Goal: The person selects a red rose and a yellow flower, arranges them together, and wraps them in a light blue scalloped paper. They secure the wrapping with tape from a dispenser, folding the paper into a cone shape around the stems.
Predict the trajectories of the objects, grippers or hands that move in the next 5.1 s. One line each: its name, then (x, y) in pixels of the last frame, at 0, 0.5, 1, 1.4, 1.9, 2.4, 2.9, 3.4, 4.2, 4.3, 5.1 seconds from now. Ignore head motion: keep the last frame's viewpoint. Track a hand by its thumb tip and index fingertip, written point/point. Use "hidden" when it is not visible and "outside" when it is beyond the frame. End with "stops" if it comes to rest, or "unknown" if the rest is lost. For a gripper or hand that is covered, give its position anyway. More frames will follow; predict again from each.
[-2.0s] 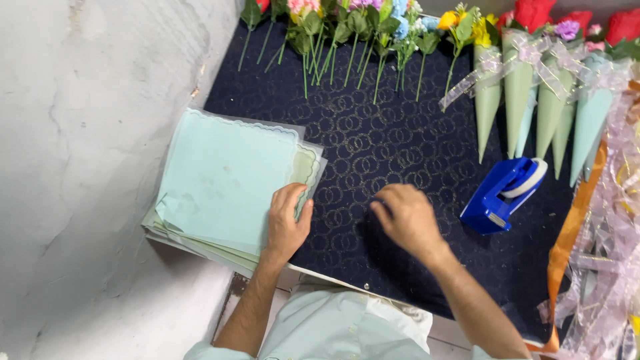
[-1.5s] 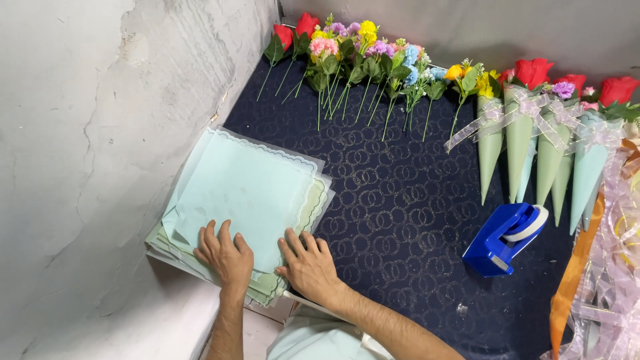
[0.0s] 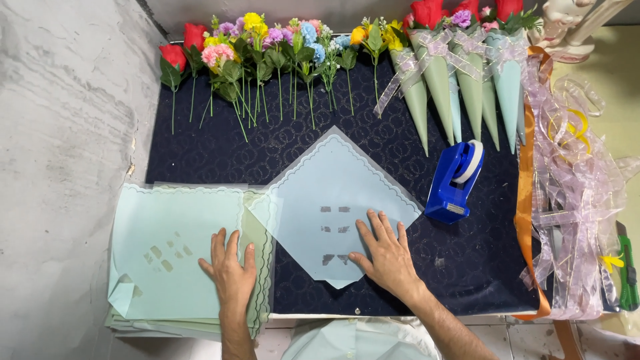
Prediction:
red rose with stem: (173, 80) (173, 80) (173, 80) (168, 79) (299, 109) (369, 143) (365, 145) (364, 146) (366, 142) (377, 137) (367, 142)
yellow flower with stem: (256, 54) (256, 54) (256, 54) (256, 54) (256, 54) (256, 54) (256, 54) (256, 54) (248, 38) (282, 59) (353, 141)
left hand: (251, 247)/(239, 233) (243, 216)/(234, 203) (181, 118)/(177, 111) (175, 119)/(168, 114) (311, 170)/(310, 161) (327, 158)/(330, 158) (239, 99)/(242, 97) (238, 86)/(237, 87) (262, 80)/(260, 77) (292, 107)/(292, 101) (370, 189)/(368, 182)
right hand: (351, 255)/(359, 222) (359, 251)/(363, 216) (359, 246)/(363, 214) (360, 242)/(366, 211) (358, 223)/(355, 213) (355, 210)/(350, 211) (356, 213)/(350, 213) (356, 214)/(351, 214) (359, 212)/(352, 211) (365, 207)/(359, 205) (366, 207)/(360, 207)

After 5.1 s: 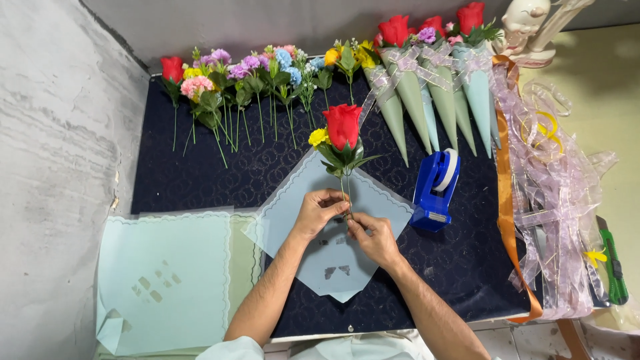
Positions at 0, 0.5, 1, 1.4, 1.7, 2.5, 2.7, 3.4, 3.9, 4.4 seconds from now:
red rose with stem: (345, 158) (340, 163) (335, 166) (327, 164) (328, 163) (323, 163) (318, 164) (323, 166) (327, 170) (327, 171)
yellow flower with stem: (331, 158) (326, 161) (324, 166) (315, 165) (315, 164) (311, 164) (306, 166) (311, 167) (315, 170) (316, 171)
left hand: (351, 204)/(350, 197) (346, 209)/(345, 197) (343, 210)/(344, 197) (340, 205)/(339, 194) (338, 202)/(338, 192) (337, 202)/(337, 190) (335, 199)/(333, 189) (337, 200)/(335, 190) (340, 203)/(338, 195) (340, 205)/(338, 196)
right hand: (349, 221)/(343, 223) (341, 229)/(334, 229) (342, 232)/(334, 234) (340, 226)/(334, 225) (339, 227)/(333, 226) (339, 228)/(333, 225) (339, 233)/(332, 223) (340, 228)/(336, 228) (431, 215)/(428, 213) (351, 267)/(360, 248)

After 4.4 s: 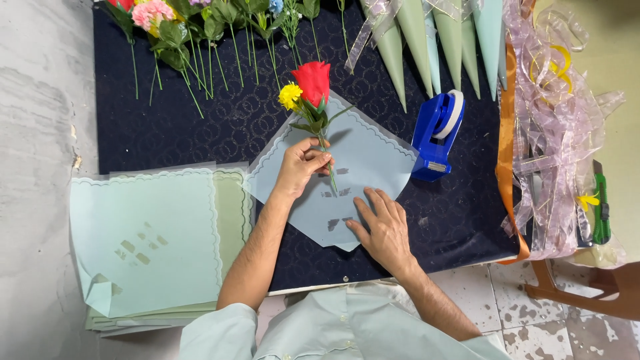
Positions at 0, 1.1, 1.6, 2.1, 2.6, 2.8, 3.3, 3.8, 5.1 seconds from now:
right hand: (347, 221)/(356, 201) (442, 151)/(439, 152) (451, 146)/(451, 150) (439, 176)/(437, 179) (435, 180)/(433, 181) (436, 179)/(434, 182) (433, 184)/(432, 188) (429, 186)/(428, 190) (331, 172)/(342, 178)

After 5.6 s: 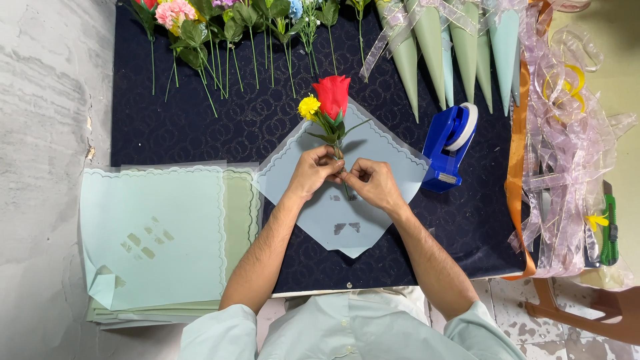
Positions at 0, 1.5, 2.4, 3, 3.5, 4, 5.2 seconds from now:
red rose with stem: (335, 127) (338, 126) (324, 122) (320, 121) (318, 122) (316, 122) (315, 126)
yellow flower with stem: (321, 127) (324, 127) (310, 124) (309, 123) (305, 125) (303, 128) (301, 132)
right hand: (343, 176)/(354, 184) (360, 179)/(358, 175) (343, 182)/(343, 179) (343, 184)/(342, 183) (347, 178)/(347, 178) (348, 177)/(350, 178) (351, 167)/(349, 171)

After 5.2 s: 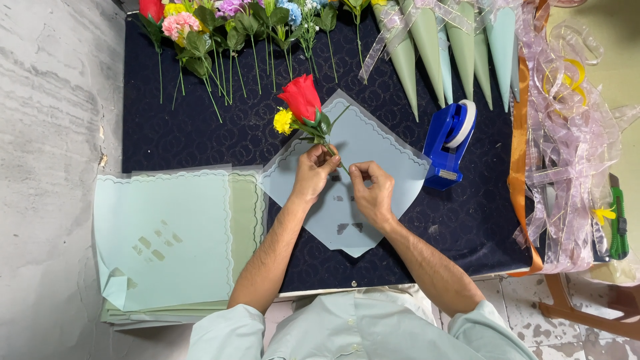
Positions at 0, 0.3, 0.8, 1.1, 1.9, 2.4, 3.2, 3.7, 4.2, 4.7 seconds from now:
red rose with stem: (316, 128) (315, 134) (326, 137) (327, 136) (314, 126) (312, 127) (326, 146) (329, 143) (326, 133) (313, 128)
yellow flower with stem: (303, 134) (301, 141) (312, 143) (311, 142) (301, 133) (301, 135) (308, 153) (311, 149) (309, 138) (303, 134)
left hand: (341, 156)/(338, 155) (342, 157)/(340, 155) (354, 163)/(351, 161) (355, 164)/(353, 163) (344, 156)/(341, 154) (341, 155)/(338, 153) (352, 165)/(349, 161) (351, 171)/(349, 170) (349, 163)/(345, 162) (340, 155)/(339, 154)
right hand: (353, 166)/(351, 170) (354, 166)/(350, 169) (350, 172)/(350, 174) (353, 174)/(352, 178) (354, 176)/(354, 167) (344, 176)/(346, 176) (353, 177)/(352, 182) (349, 184)/(352, 188) (355, 175)/(352, 169) (342, 182)/(344, 174)

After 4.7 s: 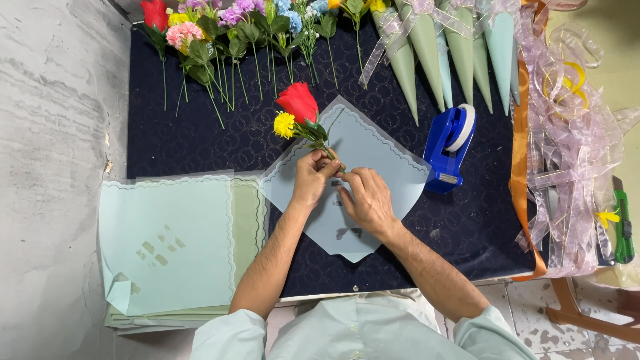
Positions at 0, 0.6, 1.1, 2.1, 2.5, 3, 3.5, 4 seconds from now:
red rose with stem: (312, 133) (315, 141) (320, 138) (314, 136) (317, 137) (311, 134) (328, 132) (338, 133)
yellow flower with stem: (302, 139) (300, 147) (303, 143) (303, 144) (302, 144) (298, 141) (316, 133) (324, 131)
right hand: (341, 186)/(343, 179) (354, 179)/(350, 180) (350, 187)/(345, 190) (345, 180)/(347, 179) (348, 185)/(347, 188) (357, 177)/(355, 176) (346, 186)/(348, 192) (345, 189)/(343, 194)

